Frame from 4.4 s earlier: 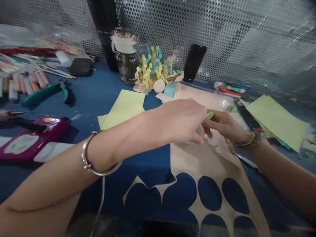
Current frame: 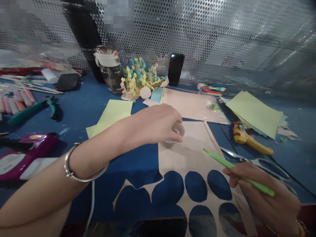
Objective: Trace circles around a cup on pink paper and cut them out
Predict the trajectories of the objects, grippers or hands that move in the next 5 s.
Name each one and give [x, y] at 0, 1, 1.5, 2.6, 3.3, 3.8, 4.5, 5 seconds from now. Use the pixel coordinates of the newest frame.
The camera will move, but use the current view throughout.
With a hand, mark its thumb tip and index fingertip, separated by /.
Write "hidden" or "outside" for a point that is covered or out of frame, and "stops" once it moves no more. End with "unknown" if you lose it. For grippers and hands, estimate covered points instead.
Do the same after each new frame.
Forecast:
small white plastic cup: [174, 133] [173, 132] [174, 133] [174, 132] [174, 132] [174, 131] [174, 131] [183, 132]
green pen: [236, 171] [218, 167] [218, 167] [218, 166] [217, 166] [218, 166] [218, 165] [220, 166]
left hand: [180, 136]/[179, 136] [185, 137]/[180, 132] [186, 137]/[183, 129] [186, 137]/[183, 128] [186, 137]/[183, 127] [184, 137]/[183, 127] [188, 138]/[184, 125] unknown
right hand: [238, 182]/[233, 171] [217, 178]/[210, 168] [218, 177]/[210, 167] [218, 177]/[209, 167] [218, 177]/[209, 167] [219, 176]/[210, 166] [217, 177]/[209, 166] [219, 178]/[212, 167]

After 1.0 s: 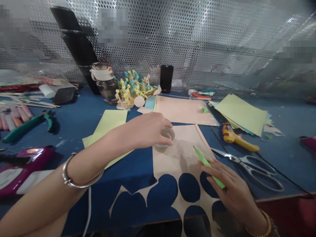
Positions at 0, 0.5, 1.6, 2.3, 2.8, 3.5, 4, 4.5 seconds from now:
left hand: [173, 141]/[170, 136] [174, 141]/[172, 133] [174, 141]/[173, 132] [174, 140]/[173, 132] [173, 140]/[173, 132] [176, 142]/[174, 129] unknown

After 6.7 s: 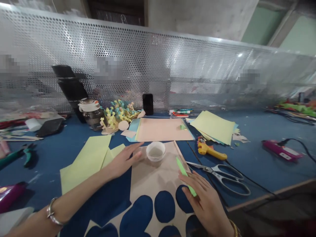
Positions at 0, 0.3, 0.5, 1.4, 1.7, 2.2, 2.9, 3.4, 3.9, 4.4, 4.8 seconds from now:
green pen: [186, 176] [187, 176] [185, 177] [184, 177] [184, 177] [184, 177] [184, 177] [189, 171] [184, 157] [179, 145] [178, 145]
left hand: [141, 153]/[143, 143] [143, 157]/[145, 148] [143, 157]/[145, 148] [143, 157]/[145, 148] [143, 158]/[146, 148] [143, 158]/[145, 148] [143, 158]/[145, 148] [142, 142]/[144, 134] [157, 158]/[165, 142] [159, 158]/[165, 145] [160, 159]/[165, 145]
right hand: [185, 189]/[179, 179] [185, 189]/[179, 179] [184, 190]/[178, 178] [184, 190]/[177, 178] [184, 189]/[177, 177] [183, 189]/[177, 176] [184, 189]/[177, 177] [189, 183]/[182, 170] unknown

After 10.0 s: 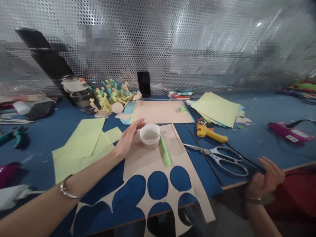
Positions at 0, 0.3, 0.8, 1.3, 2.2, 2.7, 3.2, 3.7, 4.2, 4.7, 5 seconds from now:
green pen: [165, 151] [165, 151] [165, 151] [165, 151] [165, 151] [165, 151] [165, 151] [167, 151] [177, 133] [180, 122] [180, 125]
left hand: [135, 122]/[144, 119] [138, 122]/[146, 119] [139, 120]/[147, 119] [139, 120]/[147, 119] [137, 120]/[146, 119] [136, 120]/[145, 118] [139, 122]/[147, 120] [139, 122]/[147, 120] [139, 125]/[146, 118] [146, 134]/[148, 120] [147, 135]/[149, 120]
right hand: [262, 176]/[261, 162] [263, 179]/[256, 160] stops

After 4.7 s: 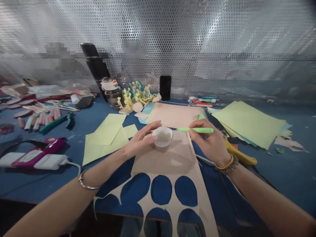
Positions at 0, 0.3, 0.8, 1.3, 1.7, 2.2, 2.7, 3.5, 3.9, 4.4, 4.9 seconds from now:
green pen: [195, 130] [194, 133] [205, 123] [204, 119] [203, 122] [205, 127] [197, 140] [179, 152] [176, 154] [171, 156] [174, 152]
left hand: [157, 136]/[162, 121] [158, 136]/[163, 122] [162, 141]/[166, 126] [164, 144]/[170, 128] [166, 142]/[171, 131] [168, 142]/[172, 129] [167, 143]/[173, 131] [165, 143]/[172, 131] stops
right hand: [191, 131]/[191, 129] [190, 135]/[188, 131] [200, 123]/[198, 120] [199, 118]/[200, 115] [199, 121]/[199, 118] [200, 125]/[201, 123] [194, 141]/[192, 139] [177, 156]/[175, 155] [174, 157]/[172, 155] [170, 159]/[168, 156] [174, 155]/[172, 154]

